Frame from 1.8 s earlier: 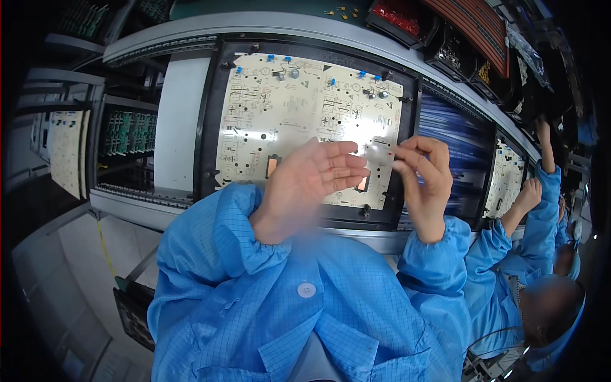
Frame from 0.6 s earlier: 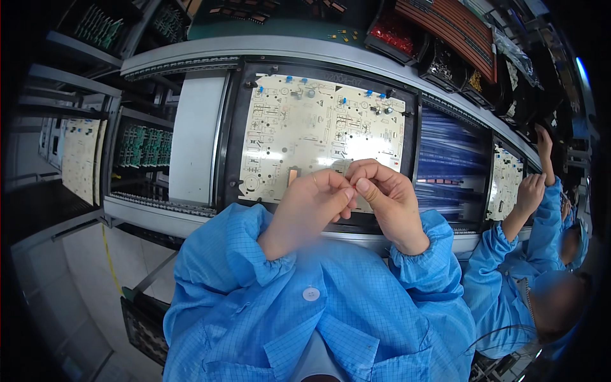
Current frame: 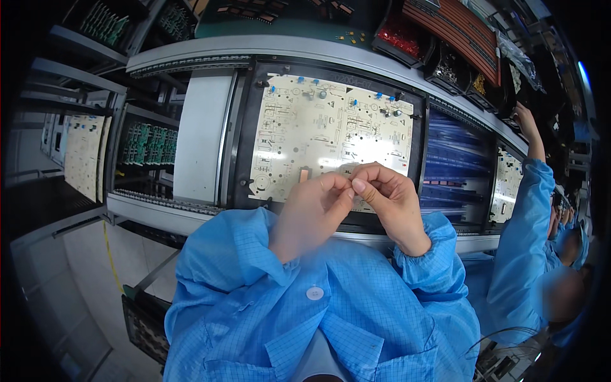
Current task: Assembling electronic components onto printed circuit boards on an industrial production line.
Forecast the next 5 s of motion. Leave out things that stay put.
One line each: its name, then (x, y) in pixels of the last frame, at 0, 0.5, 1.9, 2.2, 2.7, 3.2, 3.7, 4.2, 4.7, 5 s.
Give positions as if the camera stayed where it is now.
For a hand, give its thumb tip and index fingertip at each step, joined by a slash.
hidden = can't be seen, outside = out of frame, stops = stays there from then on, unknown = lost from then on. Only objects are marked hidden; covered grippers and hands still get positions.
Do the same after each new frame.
pinch of small yellow capacitors: hidden hidden hidden hidden hidden (473, 84) (451, 108) (385, 142) (381, 147) (381, 147)
tiny metal component: (351, 182) (336, 148) hidden hidden hidden hidden hidden hidden hidden hidden
left hand: (349, 195)/(350, 196) (292, 180)/(303, 166) (224, 164)/(218, 134) (236, 170)/(232, 139) (239, 173)/(240, 137) (238, 175)/(237, 139) (240, 175)/(240, 139) (239, 174)/(241, 138) stops
right hand: (356, 184)/(352, 184) (343, 149)/(345, 146) (413, 136)/(407, 112) (470, 83)/(475, 77) (468, 91)/(467, 81) (475, 85)/(473, 76) (454, 110)/(454, 103) (396, 142)/(394, 134) (432, 114)/(426, 112) (416, 114)/(419, 112)

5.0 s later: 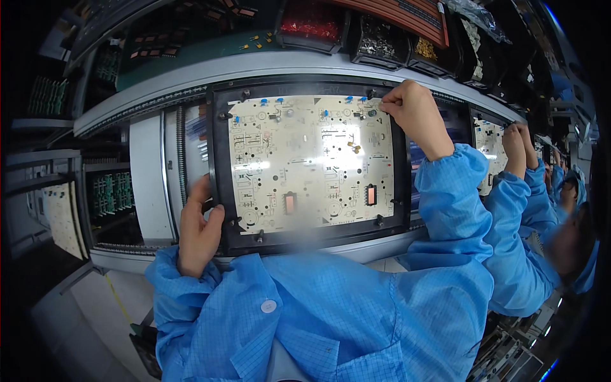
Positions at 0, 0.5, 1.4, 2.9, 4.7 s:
black carrier tray: (311, 164) (474, 172) stops
cream circuit board: (311, 162) (474, 172) stops
pinch of small yellow capacitors: (355, 148) (355, 148) hidden (281, 135) hidden
left hand: (217, 207)/(209, 174) (323, 152)/(335, 139) (258, 140)/(262, 131) (274, 155)/(276, 146) (248, 204)/(238, 187)
right hand: (384, 105)/(388, 102) (381, 131)/(380, 125) (336, 136)/(336, 128) (315, 98)/(318, 97) (223, 248)/(210, 230)

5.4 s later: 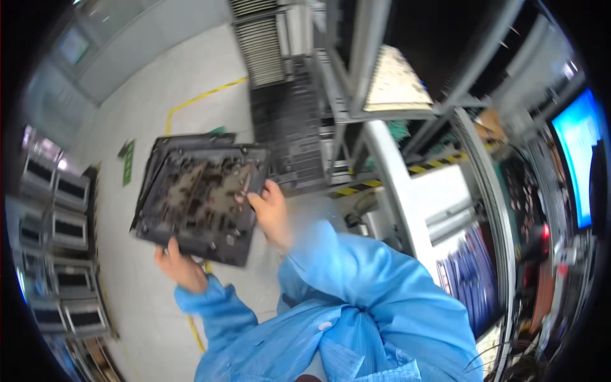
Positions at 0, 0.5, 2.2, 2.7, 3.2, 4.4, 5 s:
black carrier tray: (202, 199) (473, 242) (468, 267) stops
cream circuit board: (395, 83) (395, 83) (415, 124) (471, 273) (465, 265) (478, 267) (478, 267)
left hand: (173, 238)/(164, 228) (405, 170)/(416, 191) (373, 32)/(343, 10) (421, 79)/(401, 38) (412, 184)/(422, 161) (490, 214)/(497, 208) (484, 216)/(490, 208)
right hand: (249, 194)/(251, 181) (472, 302)/(478, 292) (436, 184)/(428, 179) (491, 312)/(485, 309) (488, 300)/(482, 298) (505, 285)/(507, 278) (499, 283)/(502, 279)

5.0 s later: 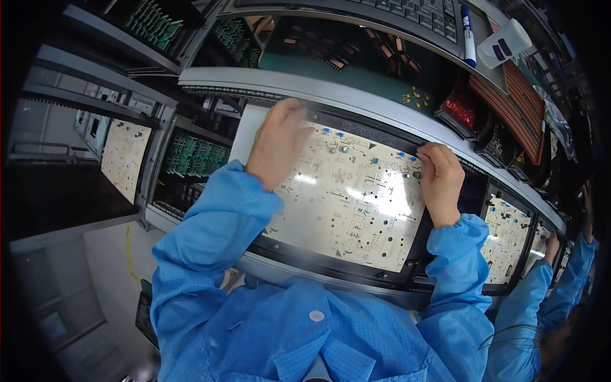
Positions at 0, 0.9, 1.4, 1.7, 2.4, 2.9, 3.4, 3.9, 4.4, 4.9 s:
small copper and black transformer: hidden hidden hidden hidden hidden hidden hidden hidden (390, 87) (303, 221)
left hand: (307, 128)/(305, 110) (300, 136)/(295, 120) (276, 134)/(288, 125) (266, 178)/(276, 166) (260, 230)/(272, 218) (273, 227)/(273, 217) (296, 222)/(308, 211) (393, 73)/(395, 50) (381, 95)/(387, 73) (297, 231)/(308, 211)
right hand: (427, 155)/(424, 149) (442, 183)/(440, 181) (416, 253)/(423, 242) (418, 262)/(423, 253) (418, 262)/(420, 257) (391, 265)/(391, 257) (419, 251)/(434, 239) (416, 72)/(414, 57) (420, 85)/(417, 66) (428, 257)/(436, 237)

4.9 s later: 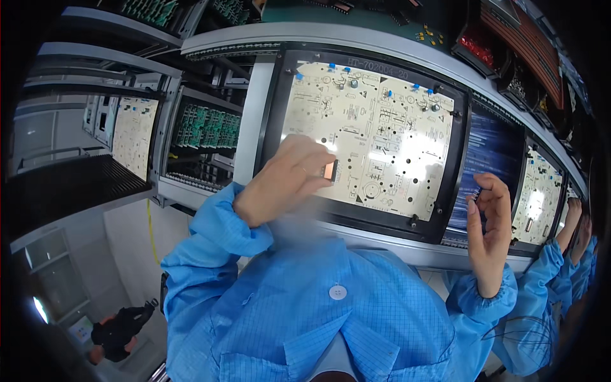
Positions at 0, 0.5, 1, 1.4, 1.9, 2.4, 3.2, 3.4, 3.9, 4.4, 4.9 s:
small copper and black transformer: (476, 195) (457, 204) (440, 203) (418, 195) (416, 188) (427, 193) stops
left hand: (324, 185)/(334, 160) (326, 184)/(332, 160) (329, 189)/(338, 167) (307, 184)/(309, 148) (253, 160)/(259, 140) (237, 174)/(250, 157) (503, 73)/(509, 62) (482, 27)/(480, 17) (472, 12)/outside (474, 11)/(470, 8) (456, 115)/(454, 100)
right hand: (472, 205)/(480, 180) (457, 217)/(457, 200) (437, 216)/(444, 193) (422, 207)/(423, 194) (419, 204)/(422, 192) (504, 127)/(501, 106) (497, 78)/(492, 71) (493, 76)/(490, 71) (495, 72)/(494, 68) (501, 76)/(499, 71) (503, 73)/(501, 66)

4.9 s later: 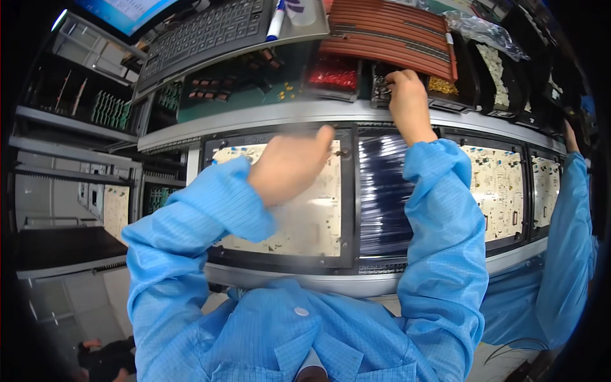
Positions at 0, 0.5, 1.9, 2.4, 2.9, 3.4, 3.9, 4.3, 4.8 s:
pinch of tiny metal components: (388, 81) (355, 128) (357, 178) (363, 180) (362, 175) (367, 171) (378, 163) (372, 164) (388, 162)
small black chip: hidden hidden hidden hidden hidden (277, 197) (257, 209) (268, 215) hidden
left hand: (327, 155)/(322, 142) (278, 179)/(271, 172) (361, 40)/(355, 35) (358, 110)/(370, 94) (268, 202)/(282, 182) (277, 206)/(276, 192) (247, 208)/(262, 202) (261, 216)/(273, 210) (265, 199)/(268, 193)
right hand: (393, 84)/(389, 78) (362, 129)/(360, 125) (361, 182)/(358, 181) (367, 181)/(364, 180) (366, 178)/(361, 175) (371, 173)/(366, 170) (382, 164)/(376, 164) (376, 164)/(370, 165) (393, 162)/(384, 162)

